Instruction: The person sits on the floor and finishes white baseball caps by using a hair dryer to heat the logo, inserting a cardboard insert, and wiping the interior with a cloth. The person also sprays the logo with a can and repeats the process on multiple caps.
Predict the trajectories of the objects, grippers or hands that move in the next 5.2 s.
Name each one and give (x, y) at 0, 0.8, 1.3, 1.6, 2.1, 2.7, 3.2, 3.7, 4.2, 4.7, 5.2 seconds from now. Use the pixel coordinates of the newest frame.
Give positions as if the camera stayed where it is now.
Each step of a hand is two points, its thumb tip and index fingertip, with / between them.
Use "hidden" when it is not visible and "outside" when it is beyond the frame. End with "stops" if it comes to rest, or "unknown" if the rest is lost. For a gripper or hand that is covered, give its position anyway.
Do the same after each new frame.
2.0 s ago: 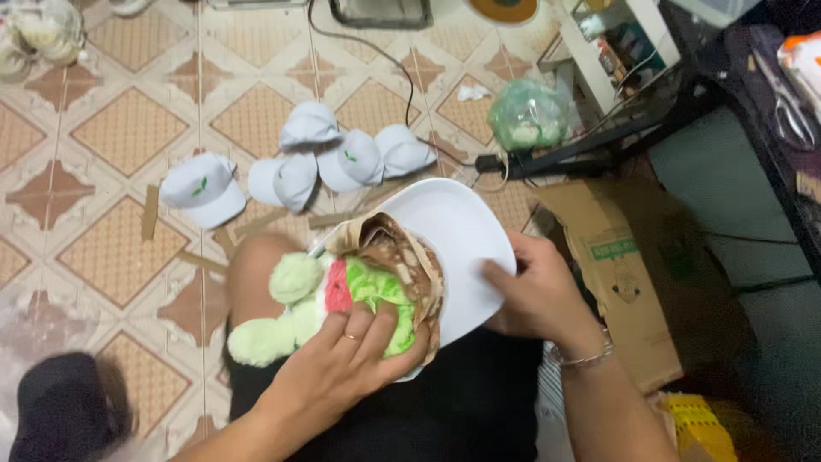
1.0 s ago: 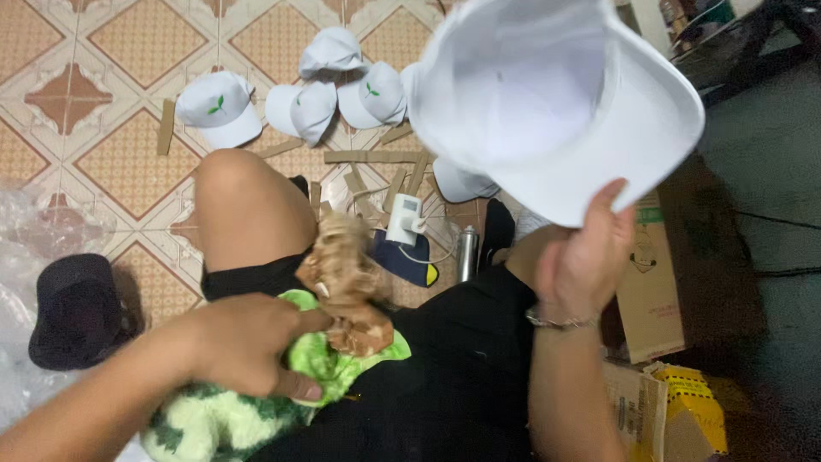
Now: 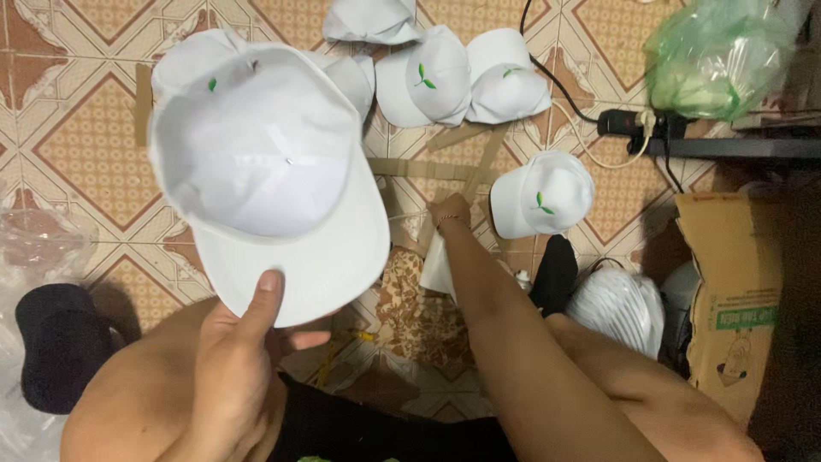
white baseball cap with green sprout logo: (272, 180) (405, 222) (335, 222) (266, 184) (283, 155) (277, 153) (281, 144) (376, 173) (529, 280) outside outside
brown cardboard strip: (443, 205) (772, 364) (567, 278) hidden hidden hidden hidden hidden hidden hidden hidden
brown cardboard strip: hidden hidden hidden hidden hidden hidden (470, 196) (473, 193) outside outside outside
white hair dryer: (436, 267) (436, 267) (436, 267) (436, 267) (448, 239) (440, 231) (466, 270) (466, 270) (466, 270) hidden hidden
left hand: (272, 274)/(302, 266) (365, 305)/(388, 290) (310, 308)/(328, 271) (290, 264)/(290, 228) (288, 242)/(297, 220) (289, 239)/(300, 220) (303, 242)/(316, 232) (343, 265)/(351, 255) (438, 354)/(435, 315) outside outside
right hand: (428, 203)/(446, 207) (779, 371)/(717, 368) (562, 282)/(569, 277) (454, 288)/(473, 276) (464, 267)/(473, 255) (473, 262)/(474, 235) (462, 216)/(470, 206) (485, 177)/(500, 169) outside outside outside

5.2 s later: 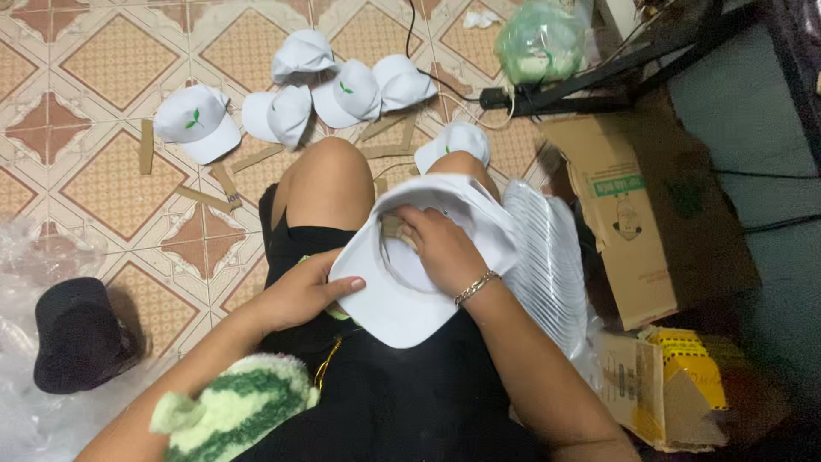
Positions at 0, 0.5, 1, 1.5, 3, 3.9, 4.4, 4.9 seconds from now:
white baseball cap with green sprout logo: (423, 257) (415, 247) (423, 247) (425, 246) (413, 248) (398, 221) (404, 231) (393, 257)
brown cardboard strip: (398, 231) (398, 249) (403, 258) (408, 247) (391, 263) (398, 241) (396, 251) (399, 260)
left hand: (362, 281)/(373, 263) (362, 286)/(372, 258) (365, 282)/(373, 259) (365, 279)/(370, 262) (377, 245)/(326, 193) (370, 241)/(321, 195) (351, 241)/(334, 194) (328, 265)/(367, 256)
right hand: (406, 232)/(397, 214) (402, 244)/(402, 236) (397, 263)/(391, 242) (414, 264)/(410, 230) (396, 270)/(387, 242) (426, 243)/(463, 215) (443, 237)/(481, 199) (466, 257)/(432, 256)

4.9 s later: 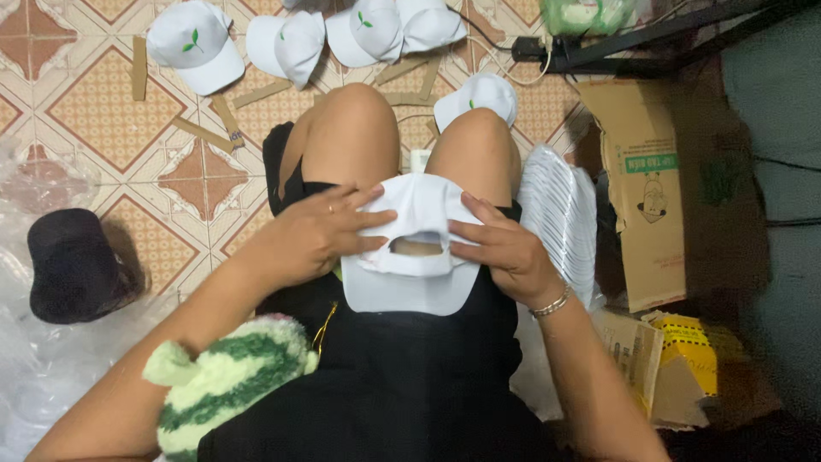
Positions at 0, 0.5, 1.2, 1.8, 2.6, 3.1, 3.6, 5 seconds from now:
white baseball cap with green sprout logo: (410, 244) (412, 238) (424, 233) (425, 237) (356, 149) (366, 111) (330, 18) (360, 30)
silver spray can: hidden hidden hidden hidden hidden (477, 184) (457, 222) (484, 153)
left hand: (340, 246)/(384, 241) (341, 252)/(356, 229) (451, 254)/(428, 241) (424, 259)/(428, 194) (294, 218)/(330, 144) (324, 180)/(351, 122) (311, 73)/(321, 46) (366, 95)/(367, 66)
right hand: (489, 250)/(454, 247) (494, 250)/(466, 241) (486, 233)/(523, 204) (450, 255)/(474, 250) (446, 205)/(432, 170) (445, 111)/(419, 94) (462, 167)/(473, 167) (502, 113)/(541, 58)

